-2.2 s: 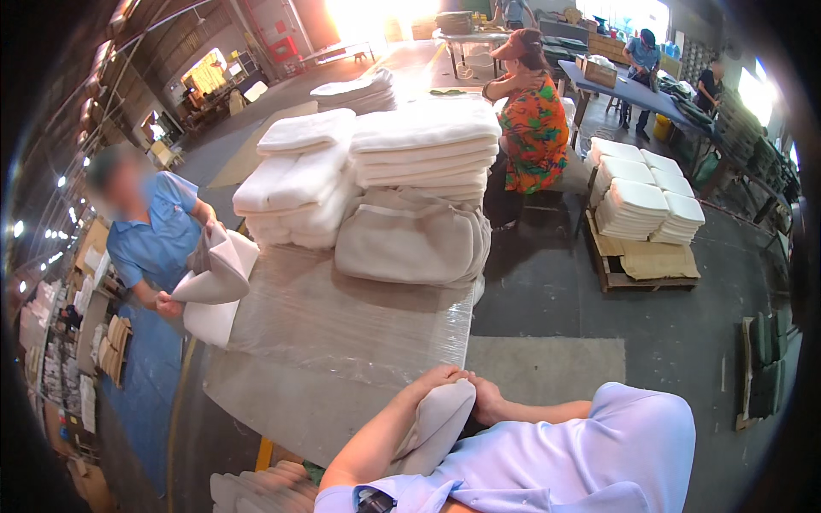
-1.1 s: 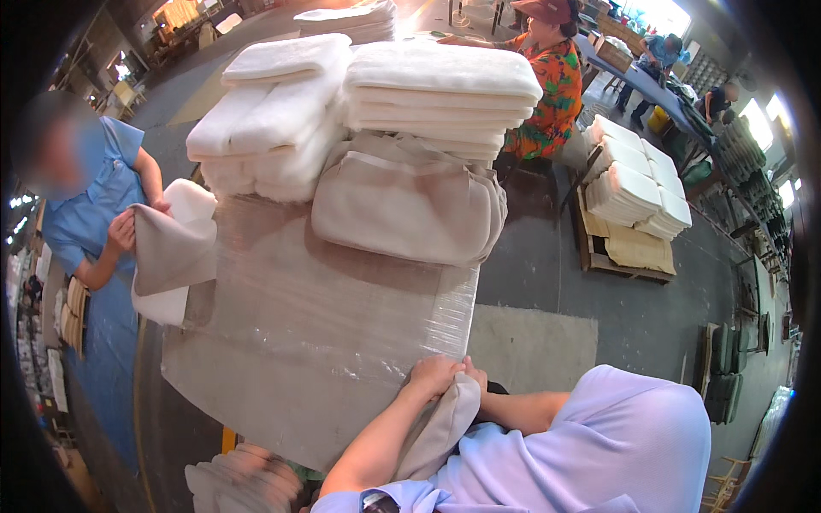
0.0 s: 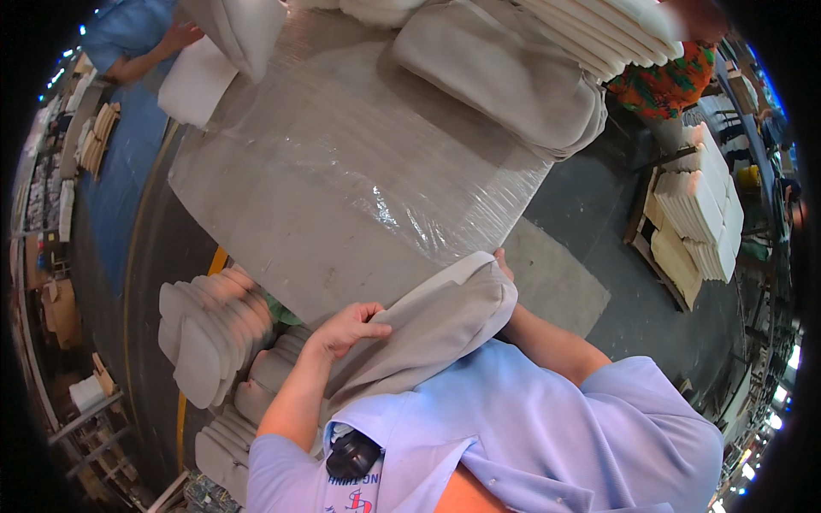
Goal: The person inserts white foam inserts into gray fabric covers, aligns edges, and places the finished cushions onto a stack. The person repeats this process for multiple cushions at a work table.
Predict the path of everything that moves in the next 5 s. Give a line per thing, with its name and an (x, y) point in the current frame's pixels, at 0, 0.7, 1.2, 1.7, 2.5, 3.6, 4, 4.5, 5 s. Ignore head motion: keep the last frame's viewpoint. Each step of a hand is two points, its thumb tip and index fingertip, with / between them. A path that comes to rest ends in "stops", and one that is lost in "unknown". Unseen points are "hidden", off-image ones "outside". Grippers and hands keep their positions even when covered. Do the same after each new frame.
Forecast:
gray fabric-covered foam cushion: (421, 331) (423, 330) (424, 326) (414, 328) (350, 350) (449, 298) (365, 311) (369, 321) (382, 334)
left hand: (390, 325)/(392, 325) (401, 307)/(400, 318) (409, 289)/(400, 289) (369, 328)/(361, 332) (292, 346)/(298, 341) (372, 285)/(375, 287) (331, 274)/(333, 277) (357, 301)/(355, 302) (401, 298)/(393, 302)
right hand: (501, 246)/(474, 252) (502, 249)/(472, 257) (503, 248)/(469, 255) (495, 245)/(473, 257) (382, 345)/(346, 312) (481, 348)/(469, 296) (353, 370)/(358, 338) (367, 394)/(378, 355) (488, 296)/(481, 292)

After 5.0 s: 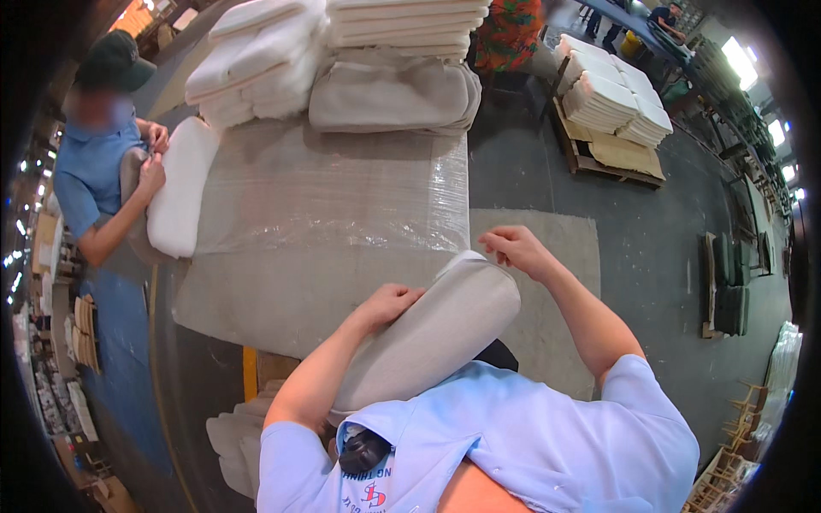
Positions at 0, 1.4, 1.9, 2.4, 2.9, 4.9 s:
gray fabric-covered foam cushion: (426, 336) (430, 339) (428, 342) (427, 342) (429, 341) (455, 335)
left hand: (423, 293)/(419, 305) (482, 282)/(473, 293) (473, 292)/(467, 286) (473, 292)/(466, 290) (457, 291)/(452, 293) (460, 282)/(446, 295)
right hand: (484, 241)/(479, 246) (496, 273)/(492, 274) (490, 274)/(490, 278) (478, 287)/(482, 287) (469, 276)/(467, 272) (499, 279)/(472, 288)

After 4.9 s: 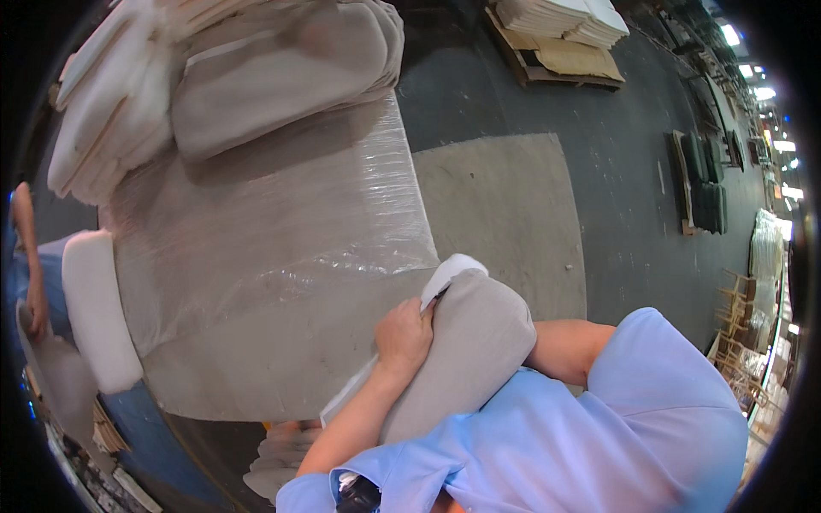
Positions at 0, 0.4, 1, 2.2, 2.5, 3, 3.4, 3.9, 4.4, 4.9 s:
gray fabric-covered foam cushion: (443, 359) (439, 353) (391, 342) (438, 355) (438, 360) (442, 365) (445, 358) (441, 366) (451, 354) (447, 356)
left hand: (431, 301)/(418, 316) (424, 285)/(413, 297) (400, 275)/(406, 289) (436, 282)/(426, 289) (442, 287)/(430, 293) (458, 291)/(442, 296) (465, 279)/(450, 286) (462, 280)/(448, 285) stops
right hand: (474, 271)/(445, 292) (459, 278)/(438, 293) (456, 268)/(436, 278) (473, 250)/(465, 246) (464, 273)/(459, 271) (469, 290)/(475, 289) (464, 272)/(471, 280) (452, 295)/(458, 298) (473, 271)/(468, 273) (466, 284)/(464, 286)

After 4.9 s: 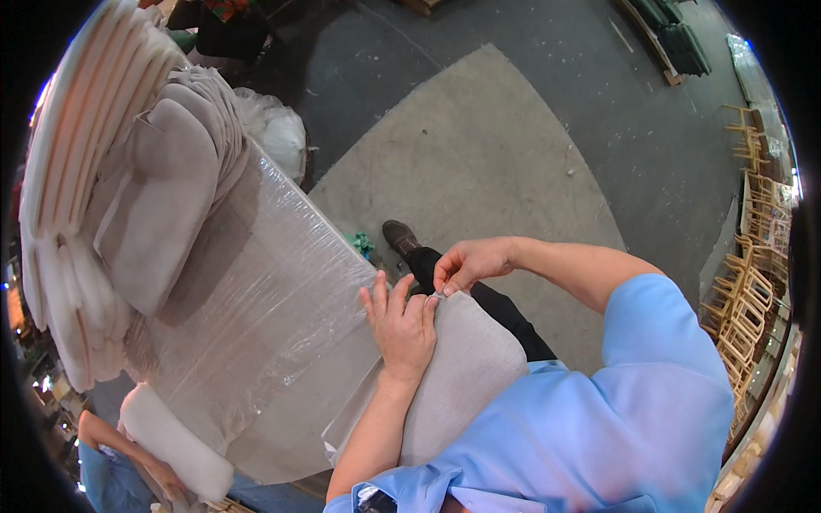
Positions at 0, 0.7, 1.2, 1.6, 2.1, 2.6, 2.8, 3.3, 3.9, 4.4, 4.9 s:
gray fabric-covered foam cushion: (449, 378) (457, 375) (450, 380) (432, 376) (423, 376) (434, 380) (437, 382) (432, 371) (437, 383) (441, 381) (444, 388)
left hand: (435, 300)/(423, 301) (432, 287)/(423, 296) (452, 311)/(457, 291) (426, 318)/(430, 300) (415, 314)/(419, 301) (441, 308)/(446, 288) (446, 305)/(449, 281) (413, 303)/(420, 286) (427, 310)/(434, 296) (428, 312)/(436, 298) (417, 305)/(426, 290)
right hand: (442, 295)/(443, 294) (435, 290)/(445, 296) (429, 305)/(430, 312) (484, 254)/(456, 263) (474, 253)/(438, 259) (473, 242)/(434, 254) (472, 245)/(435, 261) (489, 230)/(451, 227) (438, 236)/(404, 243) (449, 242)/(432, 254) (447, 311)/(453, 289)

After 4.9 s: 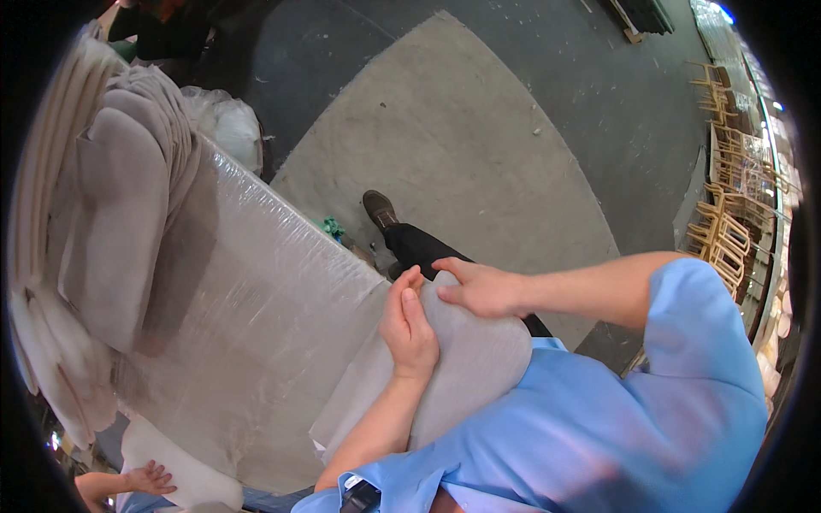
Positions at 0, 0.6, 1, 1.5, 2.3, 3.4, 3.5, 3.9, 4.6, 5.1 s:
gray fabric-covered foam cushion: (449, 372) (439, 370) (404, 386) (390, 382) (371, 449) (389, 398) (389, 396) (393, 391) (391, 396) (401, 386)
left hand: (408, 289)/(414, 271) (415, 283)/(402, 258) (442, 343)/(429, 316) (427, 441)/(412, 397) (396, 490)/(350, 475) (407, 447)/(370, 430) (406, 446)/(369, 428) (401, 447)/(350, 392) (424, 276)/(398, 282) (429, 289)/(412, 292)
right hand: (439, 290)/(440, 266) (415, 283)/(413, 291) (405, 255)/(418, 270) (417, 279)/(426, 273) (384, 353)/(392, 329) (406, 321)/(421, 310) (405, 324)/(416, 312) (417, 306)/(411, 317) (409, 288)/(399, 305) (424, 280)/(415, 299)

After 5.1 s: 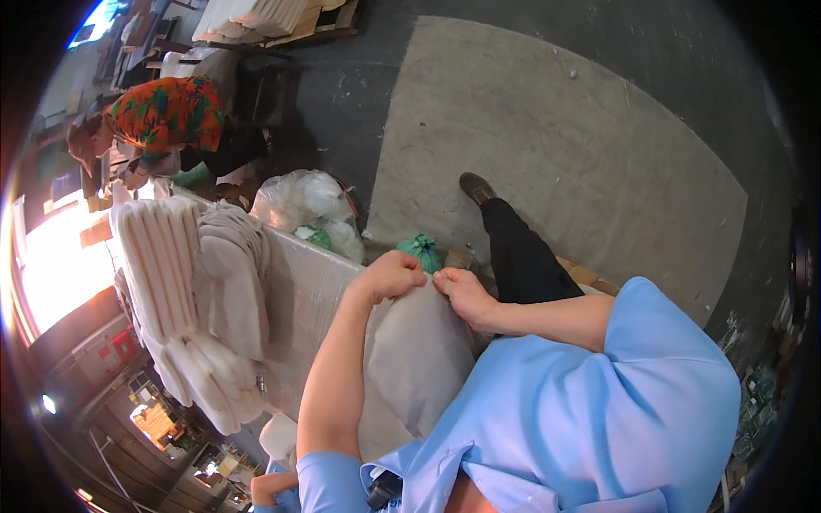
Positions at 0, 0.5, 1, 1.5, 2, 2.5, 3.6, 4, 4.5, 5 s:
gray fabric-covered foam cushion: (418, 362) (449, 328) (469, 319) (503, 304) (522, 303) (478, 330) (474, 329) (438, 312) (446, 315) (451, 311)
left hand: (427, 281)/(415, 287) (446, 242)/(447, 251) (446, 246)/(450, 252) (458, 233)/(461, 241) (459, 241)/(465, 247) (443, 262)/(444, 273) (386, 260)/(399, 252) (407, 297)/(416, 286) (413, 291)/(424, 278) (425, 282)/(440, 259)
right hand: (433, 274)/(430, 291) (460, 244)/(457, 261) (448, 243)/(445, 256) (461, 227)/(457, 244) (480, 261)/(486, 264) (444, 256)/(444, 276) (444, 243)/(448, 253) (434, 232)/(426, 250) (437, 228)/(428, 263) (428, 203)/(428, 214)

